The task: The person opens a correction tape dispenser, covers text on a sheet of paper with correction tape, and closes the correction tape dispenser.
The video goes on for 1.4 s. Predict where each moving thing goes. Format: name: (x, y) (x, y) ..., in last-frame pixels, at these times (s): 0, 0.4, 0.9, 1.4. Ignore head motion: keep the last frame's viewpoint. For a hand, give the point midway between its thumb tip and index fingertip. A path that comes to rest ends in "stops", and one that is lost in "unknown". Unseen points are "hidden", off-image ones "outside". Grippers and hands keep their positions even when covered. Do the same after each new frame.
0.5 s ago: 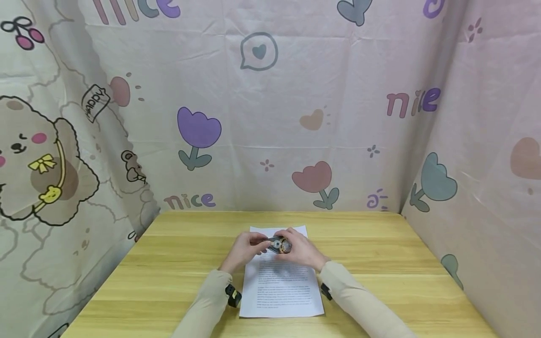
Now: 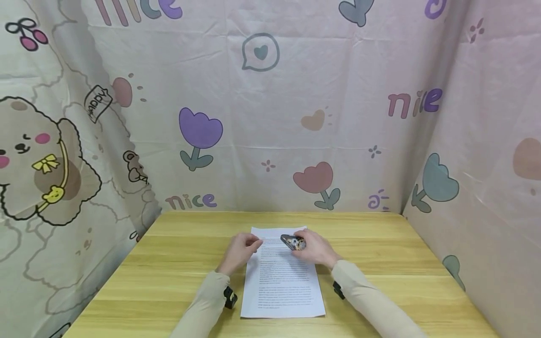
correction tape dispenser: (293, 242) (306, 242) (323, 241) hidden
right hand: (287, 247) (300, 248) (321, 248) unknown

